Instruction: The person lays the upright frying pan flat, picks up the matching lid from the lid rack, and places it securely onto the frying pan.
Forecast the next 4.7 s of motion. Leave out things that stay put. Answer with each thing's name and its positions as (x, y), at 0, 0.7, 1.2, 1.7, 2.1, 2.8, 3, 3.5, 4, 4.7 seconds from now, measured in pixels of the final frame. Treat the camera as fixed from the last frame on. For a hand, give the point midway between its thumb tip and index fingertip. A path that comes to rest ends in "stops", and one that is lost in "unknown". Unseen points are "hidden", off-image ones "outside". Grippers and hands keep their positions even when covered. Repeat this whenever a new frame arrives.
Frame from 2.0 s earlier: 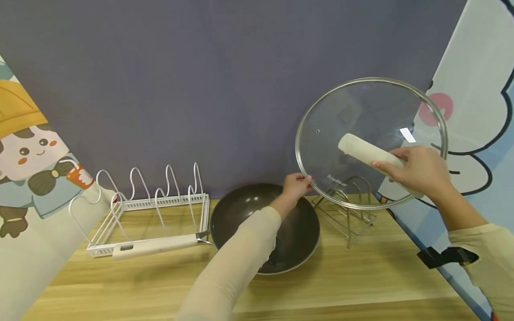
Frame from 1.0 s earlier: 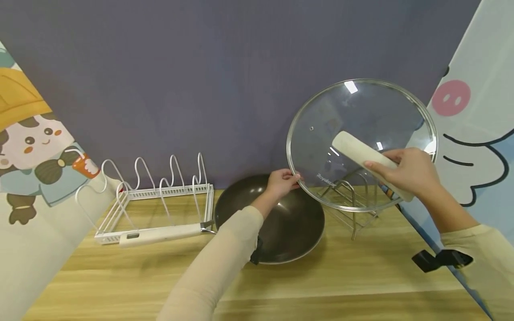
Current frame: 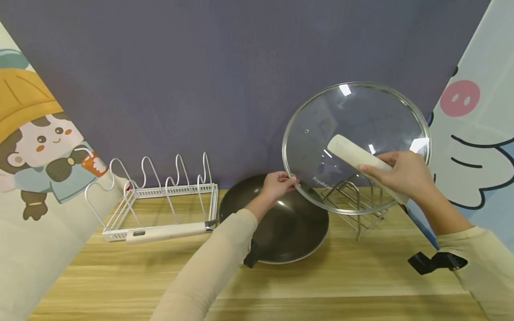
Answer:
glass pan lid with cream handle: (356, 148) (352, 151) (350, 154) (348, 155) (343, 158) (336, 161) (334, 161) (328, 161) (325, 164) (321, 164)
left hand: (299, 178) (295, 181) (293, 183) (290, 185) (286, 186) (281, 189) (279, 190) (275, 192) (272, 194) (268, 196)
right hand: (372, 165) (369, 165) (368, 169) (365, 170) (361, 171) (354, 174) (351, 175) (345, 176) (342, 179) (337, 180)

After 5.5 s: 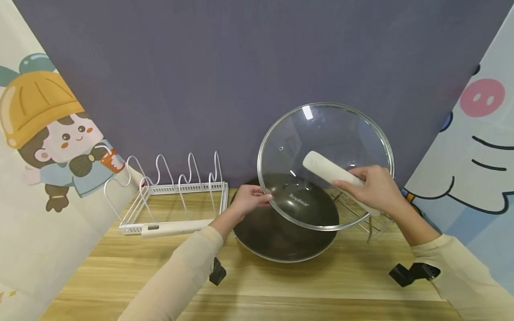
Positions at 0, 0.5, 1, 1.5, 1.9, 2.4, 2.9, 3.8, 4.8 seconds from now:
glass pan lid with cream handle: (325, 167) (323, 167) (319, 168) (317, 170) (313, 172) (310, 174) (310, 175) (305, 182) (302, 188)
left hand: (273, 197) (271, 197) (269, 199) (265, 200) (263, 202) (260, 202) (259, 204) (255, 208) (252, 211)
right hand: (343, 182) (341, 181) (339, 180) (336, 181) (332, 182) (330, 183) (330, 186) (327, 191) (324, 194)

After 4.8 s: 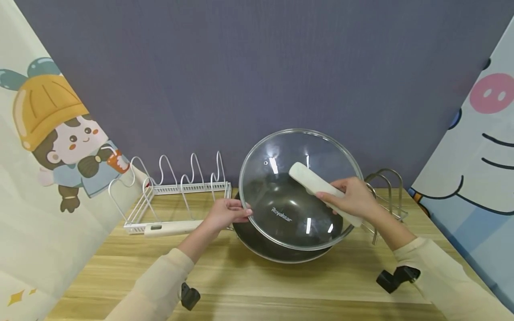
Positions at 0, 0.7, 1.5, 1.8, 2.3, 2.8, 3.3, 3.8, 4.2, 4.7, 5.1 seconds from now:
glass pan lid with cream handle: (302, 189) (299, 194) (298, 202) (298, 204) (298, 208) (300, 201) (298, 201) (296, 201) (296, 202) stops
left hand: (252, 212) (250, 212) (249, 217) (250, 220) (248, 222) (248, 213) (240, 212) (230, 215) (223, 219) (219, 223) (219, 223)
right hand: (325, 195) (323, 197) (322, 197) (321, 199) (320, 202) (320, 194) (319, 194) (315, 195) stops

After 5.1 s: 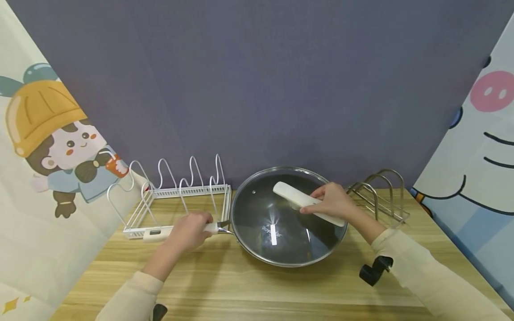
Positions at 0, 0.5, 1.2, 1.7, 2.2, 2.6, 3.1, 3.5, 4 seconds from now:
left hand: (211, 233) (211, 231) (211, 229) (212, 229) (212, 229) (210, 229) (202, 231) (197, 232) (196, 232)
right hand: (310, 207) (308, 207) (308, 209) (307, 209) (307, 209) (310, 211) (330, 215) stops

